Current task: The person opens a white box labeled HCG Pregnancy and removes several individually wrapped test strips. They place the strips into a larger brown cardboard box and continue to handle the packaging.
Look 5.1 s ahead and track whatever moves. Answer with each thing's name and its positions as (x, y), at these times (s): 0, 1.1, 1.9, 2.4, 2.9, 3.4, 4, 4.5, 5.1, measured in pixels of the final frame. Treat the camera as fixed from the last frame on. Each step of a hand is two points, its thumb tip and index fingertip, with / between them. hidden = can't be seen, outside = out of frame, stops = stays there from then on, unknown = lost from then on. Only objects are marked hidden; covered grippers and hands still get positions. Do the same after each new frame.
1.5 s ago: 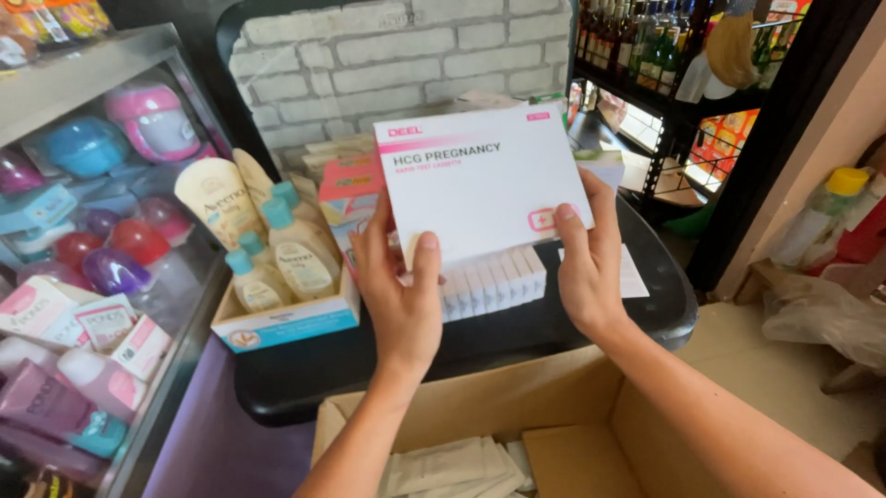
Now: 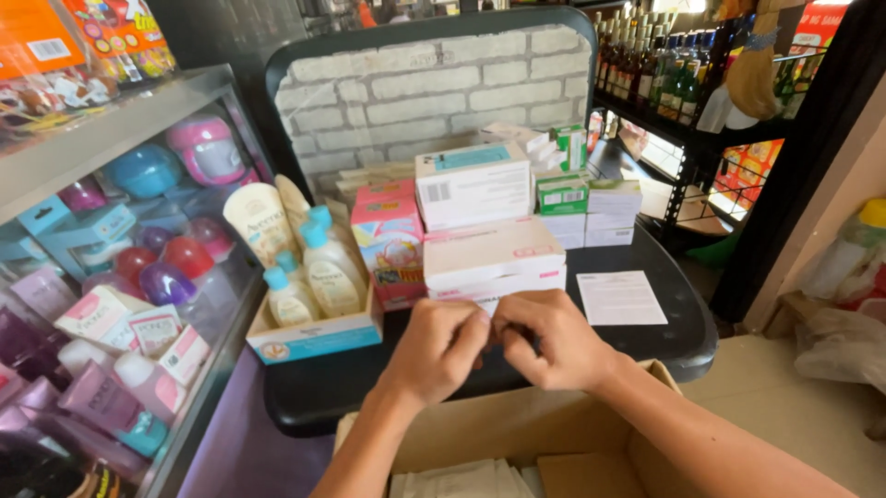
white pregnancy test pouch: hidden hidden hidden outside (480, 431) (485, 290) (488, 263) (515, 224) (513, 225)
white pregnancy test pouch: hidden hidden hidden hidden (415, 447) (450, 297) (419, 236) (391, 227) (400, 226)
left hand: (489, 320)/(481, 342) (482, 423)/(480, 424) outside outside/(442, 494) (455, 421)/(458, 404) (461, 255)/(458, 251) (408, 245)/(416, 244) (382, 255)/(368, 240) (388, 258)/(373, 240)
right hand: (511, 333)/(507, 333) (480, 394)/(484, 393) (469, 497)/(469, 485) (494, 488)/(497, 473) (487, 433)/(492, 400) (521, 267)/(521, 256) (534, 253)/(529, 228) (553, 240)/(547, 220) (555, 237)/(543, 218)

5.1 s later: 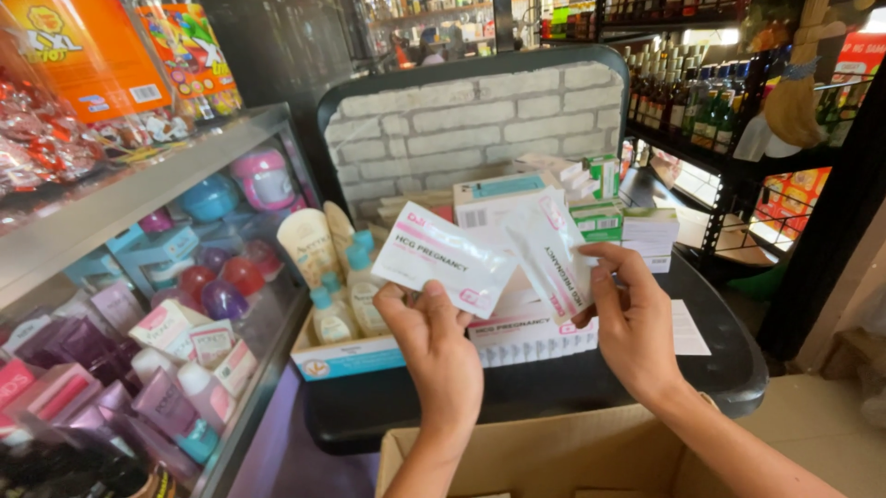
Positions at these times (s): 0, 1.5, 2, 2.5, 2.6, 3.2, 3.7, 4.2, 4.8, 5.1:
white pregnancy test pouch: (554, 259) (521, 273) (528, 278) (593, 243) (592, 243) (542, 290) (572, 249) (535, 288) (558, 258) (528, 287)
white pregnancy test pouch: (444, 259) (492, 269) (511, 284) (496, 264) (494, 265) (519, 300) (505, 272) (502, 290) (543, 268) (519, 294)
left hand: (433, 289)/(419, 272) (506, 295)/(496, 285) (505, 294)/(505, 281) (495, 292)/(470, 267) (492, 292)/(467, 267) (510, 294)/(508, 272) (488, 287)/(497, 286) (480, 281)/(500, 287) (514, 296)/(479, 267) (519, 295)/(469, 257)
right hand: (597, 272)/(584, 252) (578, 288)/(566, 275) (562, 292)/(564, 288) (620, 259)/(613, 253) (616, 260)/(608, 255) (573, 296)/(571, 294) (605, 261)/(602, 258) (572, 283)/(572, 282) (583, 277)/(597, 275) (547, 304)/(574, 278)

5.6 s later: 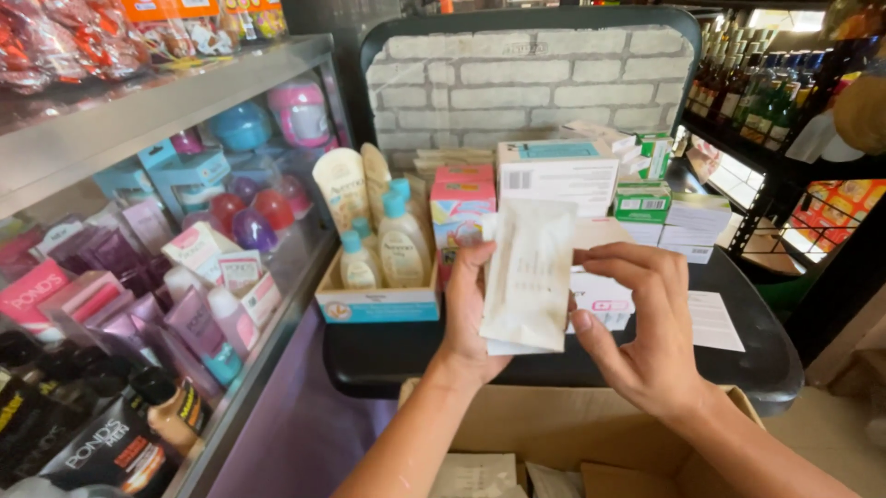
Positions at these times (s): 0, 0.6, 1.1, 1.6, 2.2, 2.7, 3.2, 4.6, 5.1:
white pregnancy test pouch: (530, 274) (557, 308) (625, 252) (736, 229) (717, 319) (719, 333) stops
white pregnancy test pouch: (523, 284) (548, 312) (622, 256) (736, 224) (715, 319) (725, 347) hidden hidden hidden
white pregnancy test pouch: hidden hidden hidden hidden hidden hidden hidden (570, 290) (589, 215)
left hand: (488, 240)/(556, 234) (530, 272)/(582, 288) (566, 263)/(588, 271) (689, 233)/(688, 181) (702, 368)/(695, 349) (701, 412)/(664, 401) outside (542, 278)/(548, 241) (579, 226)/(582, 227)
right hand: (573, 311)/(591, 269) (580, 300)/(628, 228) (648, 252)/(661, 238) (770, 240)/(768, 231) (740, 364)/(722, 329) (765, 343)/(721, 327) outside (590, 303)/(574, 288) (627, 241)/(619, 235)

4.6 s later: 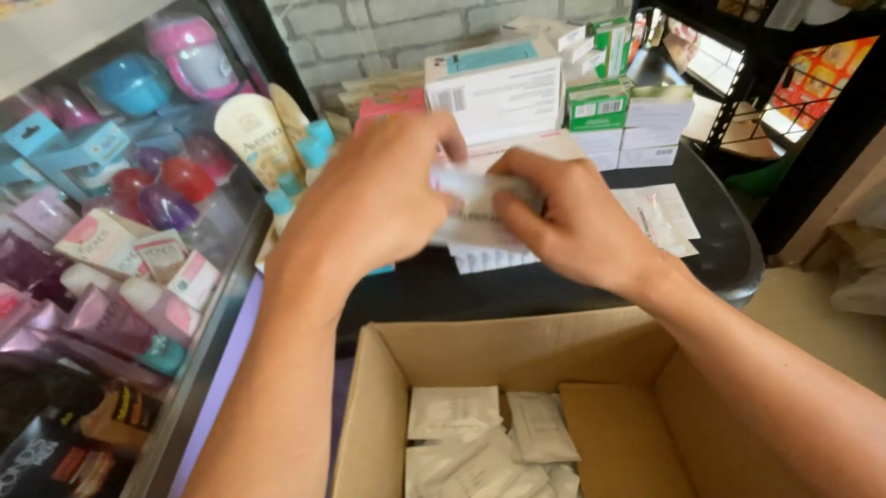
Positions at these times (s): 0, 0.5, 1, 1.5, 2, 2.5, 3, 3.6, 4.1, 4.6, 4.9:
white pregnancy test pouch: (482, 210) (483, 125) (473, 177) (458, 185) (325, 232) (422, 183) (457, 150) (484, 131) (499, 146) (526, 138) (649, 143)
left hand: (448, 201)/(450, 159) (474, 136)/(484, 137) (430, 170)/(433, 195) (408, 173)/(407, 159) (301, 199)/(348, 194) (409, 166)/(395, 158) (444, 171)/(413, 142) (471, 182)/(435, 127) (492, 193)/(454, 128) (505, 162)/(533, 160) (630, 197)/(601, 126)
right hand: (505, 221)/(490, 207) (535, 146)/(529, 140) (501, 180)/(512, 147) (508, 172)/(504, 167) (500, 178)/(498, 174) (498, 179)/(500, 167) (499, 181)/(507, 131) (530, 157)/(517, 130) (522, 170)/(533, 124) (573, 117)/(573, 71) (685, 125)/(687, 84)

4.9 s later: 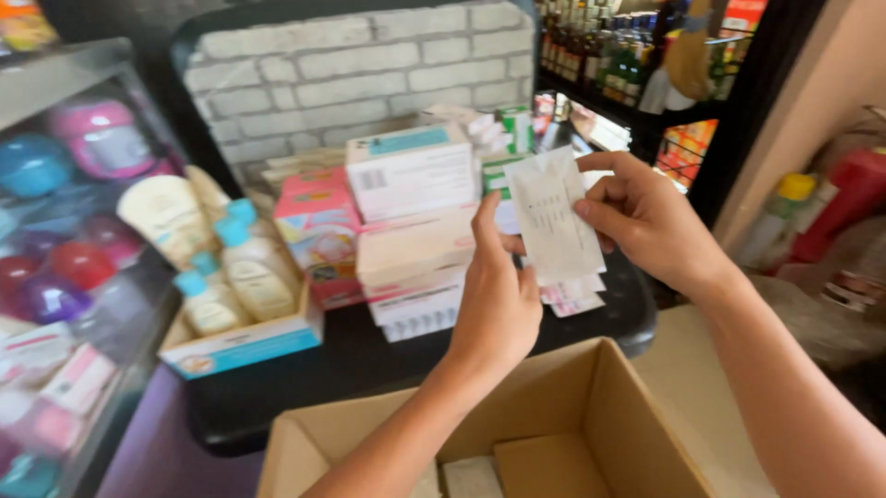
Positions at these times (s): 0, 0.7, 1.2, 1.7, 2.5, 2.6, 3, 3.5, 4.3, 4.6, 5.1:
white pregnancy test pouch: (554, 216) (566, 251) (558, 274) (543, 265) (531, 262) (525, 271) stops
left hand: (541, 272)/(508, 210) (577, 284)/(564, 250) (581, 323)/(535, 266) (569, 315)/(545, 275) (548, 317)/(545, 296) (535, 325)/(534, 303) (419, 478)/(413, 461) outside outside outside/(428, 479) outside
right hand: (577, 207)/(574, 173) (587, 245)/(599, 220) (575, 275)/(588, 254) (560, 279)/(572, 257) (555, 263)/(548, 248) (555, 260)/(545, 244) (455, 357)/(439, 331) outside outside outside outside/(483, 489)

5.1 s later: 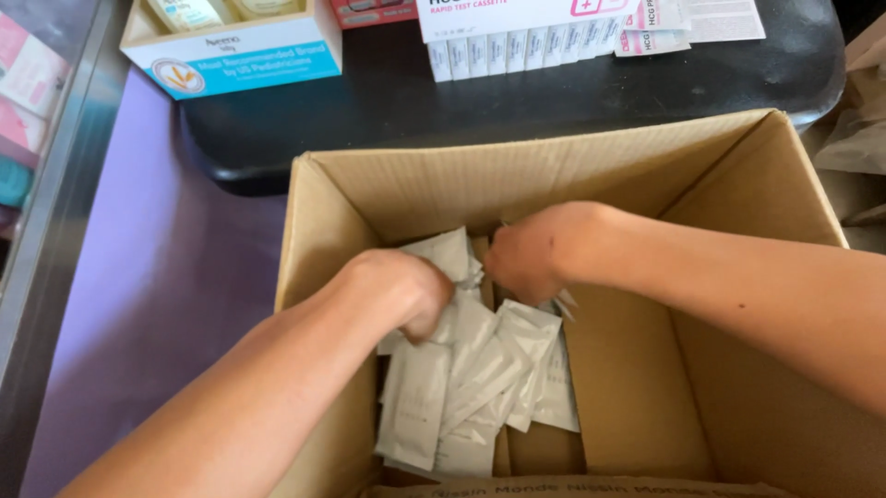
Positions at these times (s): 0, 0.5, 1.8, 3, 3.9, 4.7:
white pregnancy test pouch: hidden (465, 295) outside outside outside outside
left hand: (430, 354)/(466, 302) (434, 415)/(476, 364) outside outside outside outside
right hand: (525, 289)/(526, 280) (514, 307)/(513, 277) (542, 21)/(562, 51) outside outside outside

